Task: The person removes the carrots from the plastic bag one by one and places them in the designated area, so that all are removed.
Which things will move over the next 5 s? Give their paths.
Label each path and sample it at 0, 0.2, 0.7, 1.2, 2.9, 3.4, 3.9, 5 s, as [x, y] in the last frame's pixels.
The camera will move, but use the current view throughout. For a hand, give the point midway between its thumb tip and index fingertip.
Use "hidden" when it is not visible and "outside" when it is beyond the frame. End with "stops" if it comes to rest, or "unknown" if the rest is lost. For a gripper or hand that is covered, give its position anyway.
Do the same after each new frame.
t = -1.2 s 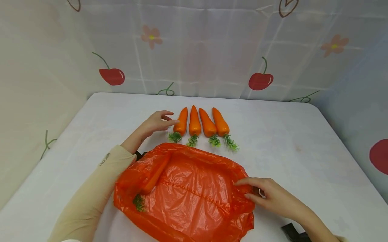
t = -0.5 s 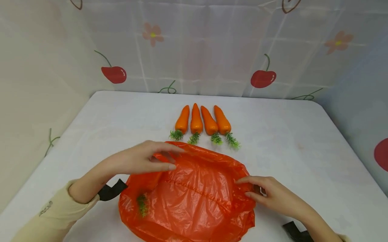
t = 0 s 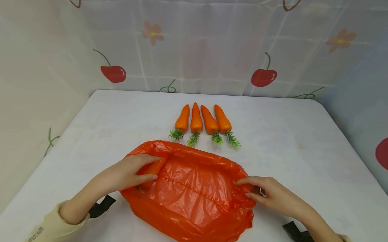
orange toy carrot with green leaves: [153, 171] [152, 173] [153, 176] [159, 176] [158, 143] [155, 124] [153, 110] hidden
left hand: [160, 170] [160, 172] [158, 178] [162, 178] [149, 146] unknown

